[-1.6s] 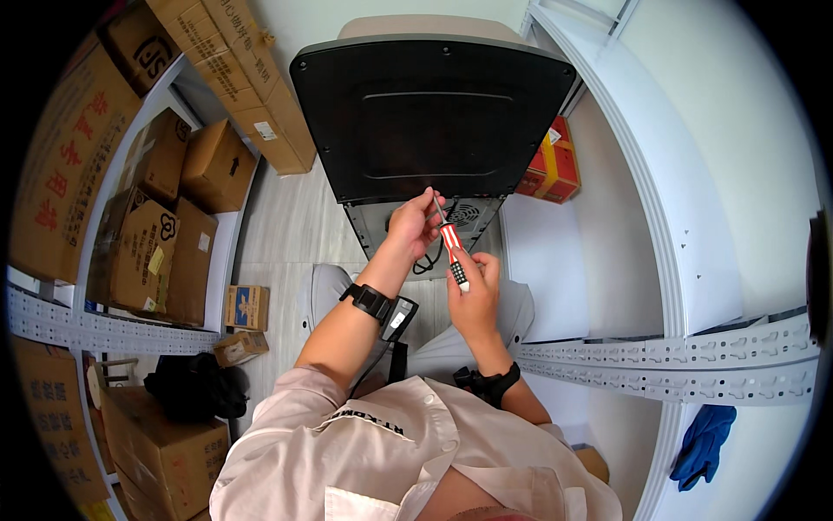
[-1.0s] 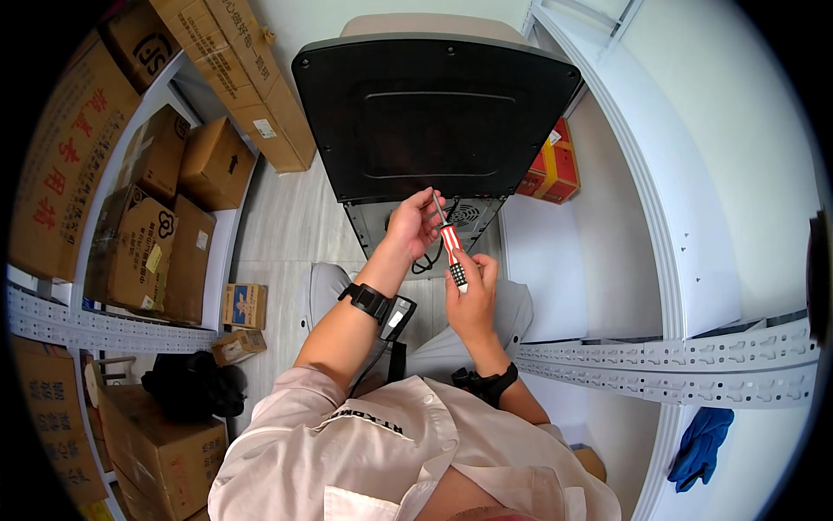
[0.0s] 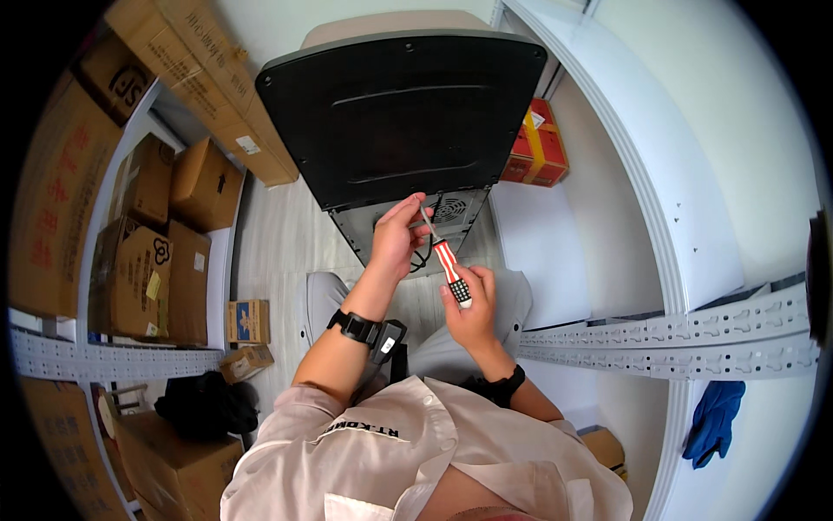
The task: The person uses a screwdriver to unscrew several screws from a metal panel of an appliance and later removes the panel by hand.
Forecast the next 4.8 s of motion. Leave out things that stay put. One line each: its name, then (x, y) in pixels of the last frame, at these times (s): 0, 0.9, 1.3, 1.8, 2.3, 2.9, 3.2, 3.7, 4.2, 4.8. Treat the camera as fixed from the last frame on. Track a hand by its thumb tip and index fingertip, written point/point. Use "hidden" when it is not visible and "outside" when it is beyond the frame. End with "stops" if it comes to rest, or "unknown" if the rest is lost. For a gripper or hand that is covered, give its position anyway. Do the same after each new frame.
screwdriver with red and white flag-pattern handle: (445, 258) (573, 250) (671, 345) (684, 391) (677, 378) (674, 331) (612, 259) (482, 247) (514, 217) (514, 210)
small metal screw: (420, 203) hidden hidden hidden hidden (692, 251) stops
left hand: (413, 200)/(422, 196) (618, 143)/(615, 133) (714, 206)/(709, 199) (674, 257)/(671, 254) (673, 257)/(671, 253) (667, 219)/(667, 218) (551, 198)/(548, 202) (461, 207)/(458, 212) (505, 190)/(501, 188) (507, 182)/(502, 183)
right hand: (447, 289)/(458, 266) (550, 255)/(557, 250) (657, 348)/(658, 349) (676, 394)/(677, 391) (670, 388)/(672, 383) (669, 341)/(669, 338) (607, 278)/(613, 271) (481, 260)/(482, 258) (525, 226)/(518, 229) (532, 221)/(516, 227)

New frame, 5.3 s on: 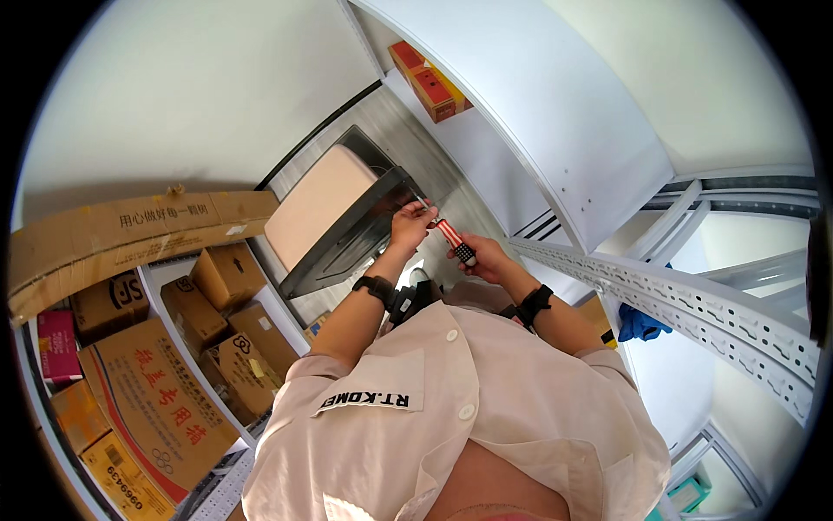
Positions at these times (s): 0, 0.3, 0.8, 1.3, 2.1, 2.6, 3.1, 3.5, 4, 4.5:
right hand: (463, 233)/(450, 241) (462, 231)/(451, 239) (458, 231)/(450, 234) (459, 230)/(451, 237) (446, 235)/(445, 244) (450, 232)/(453, 230) (453, 247)/(458, 243) (458, 236)/(456, 245) (448, 252)/(463, 241) (459, 240)/(455, 250)

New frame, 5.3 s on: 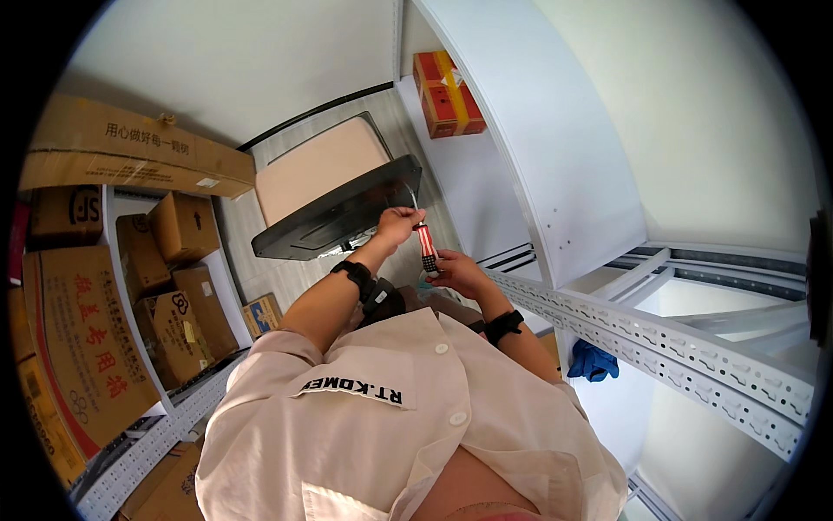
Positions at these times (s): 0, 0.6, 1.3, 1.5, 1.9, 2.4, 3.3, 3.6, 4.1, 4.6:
screwdriver with red and white flag-pattern handle: (424, 238) (432, 233) (436, 233) (432, 236) (430, 237) (436, 236) (437, 235) (437, 238) (442, 244) (444, 245)
left hand: (424, 210)/(421, 216) (428, 211)/(427, 218) (427, 202)/(424, 207) (426, 206)/(422, 209) (422, 204)/(425, 208) (413, 195)/(425, 203) (412, 198)/(428, 204) (409, 202)/(424, 204) (415, 204)/(424, 206) (420, 202)/(425, 203)
right hand: (433, 258)/(427, 256) (431, 257)/(437, 252) (437, 255)/(437, 248) (440, 254)/(433, 245) (440, 256)/(432, 252) (437, 260)/(441, 247) (441, 247)/(439, 250) (441, 252)/(438, 252) (445, 258)/(442, 253) (449, 266)/(443, 253)

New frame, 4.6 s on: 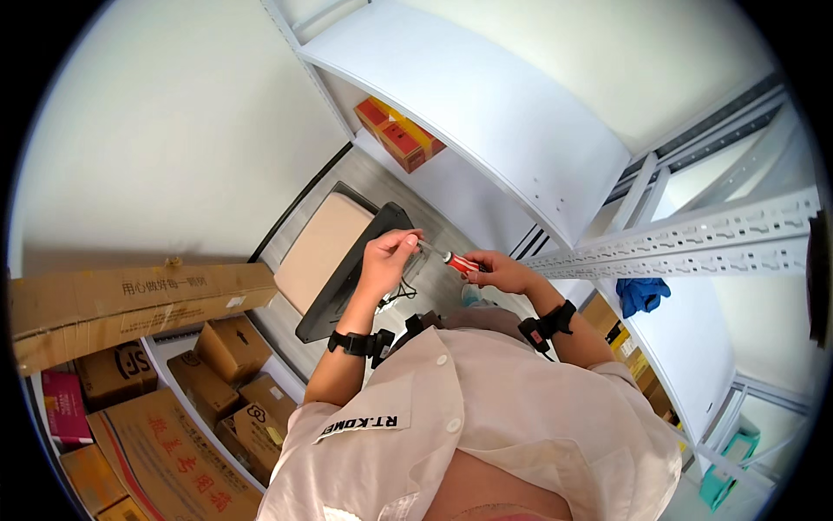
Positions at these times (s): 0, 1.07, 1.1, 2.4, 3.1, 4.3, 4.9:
screwdriver with red and white flag-pattern handle: (457, 262) (527, 276) (536, 276) (531, 266) (447, 272) (438, 247) (440, 245)
small metal screw: (419, 240) hidden hidden (531, 185) stops
left hand: (416, 237)/(421, 235) (488, 200)/(487, 197) (496, 199)/(493, 196) (484, 206)/(478, 196) (409, 264)/(405, 256) (414, 228)/(412, 218) (416, 229)/(413, 219)
right hand: (469, 278)/(459, 268) (527, 291)/(521, 278) (534, 290)/(528, 278) (535, 283)/(526, 272) (455, 291)/(452, 286) (451, 260)/(439, 247) (458, 251)/(442, 249)

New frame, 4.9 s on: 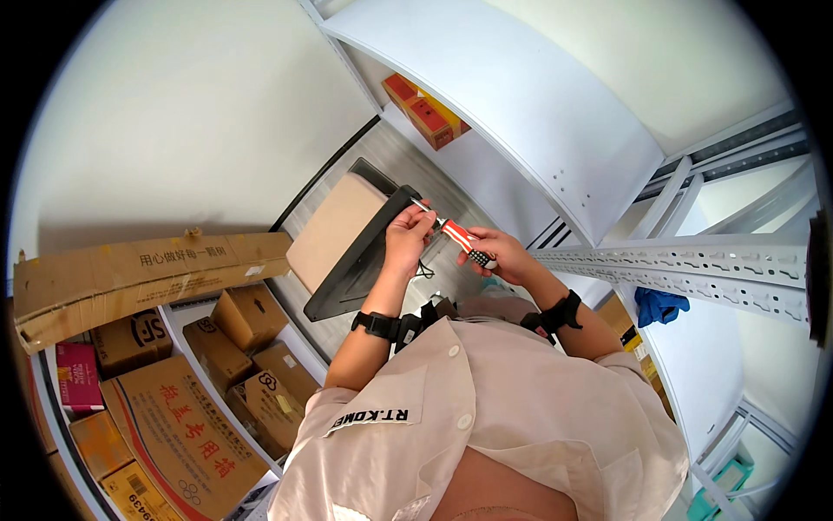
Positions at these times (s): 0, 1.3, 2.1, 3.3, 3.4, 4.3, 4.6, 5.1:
right hand: (471, 241)/(456, 237) (468, 241)/(457, 241) (468, 252)/(458, 246) (470, 257)/(467, 244) (470, 261)/(470, 240) (475, 255)/(471, 237) (480, 240)/(469, 238) (475, 255)/(471, 236)

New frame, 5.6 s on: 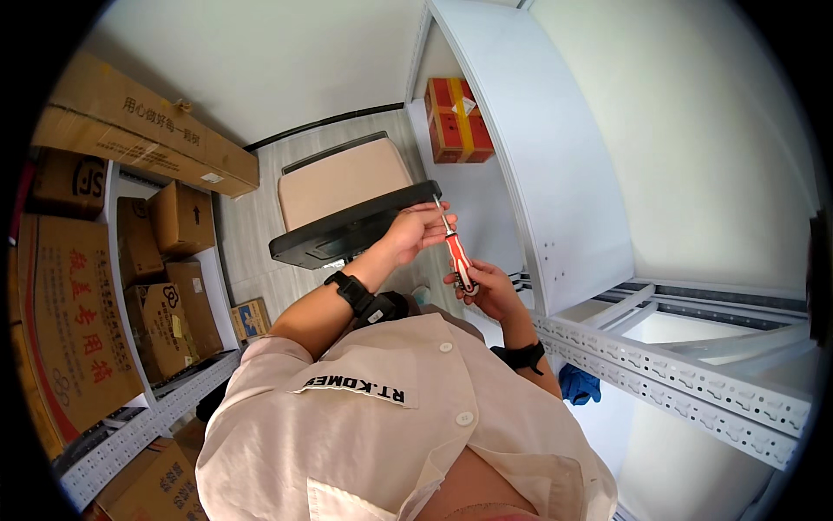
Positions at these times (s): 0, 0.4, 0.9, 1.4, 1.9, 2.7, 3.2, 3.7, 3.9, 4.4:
screwdriver with red and white flag-pattern handle: (456, 249) (456, 250) (457, 257) (454, 268) (439, 281) (513, 325) (535, 356) (538, 359) (534, 356) (516, 342)
small metal screw: hidden hidden (435, 203) (439, 221) (444, 243) (523, 260) hidden hidden hidden (555, 271)
left hand: (437, 206)/(448, 208) (432, 199)/(449, 206) (431, 205)/(445, 207) (436, 213)/(439, 211) (443, 240)/(445, 239) (533, 273)/(532, 269) (547, 269)/(543, 266) (546, 267)/(543, 261) (547, 270)/(545, 262) (510, 267)/(506, 264)
right hand: (469, 268)/(455, 266) (459, 279)/(459, 267) (459, 288)/(463, 270) (452, 298)/(456, 278) (426, 302)/(437, 281) (501, 341)/(514, 325) (524, 371)/(537, 353) (527, 373)/(537, 356) (525, 370)/(535, 352) (509, 359)/(516, 338)

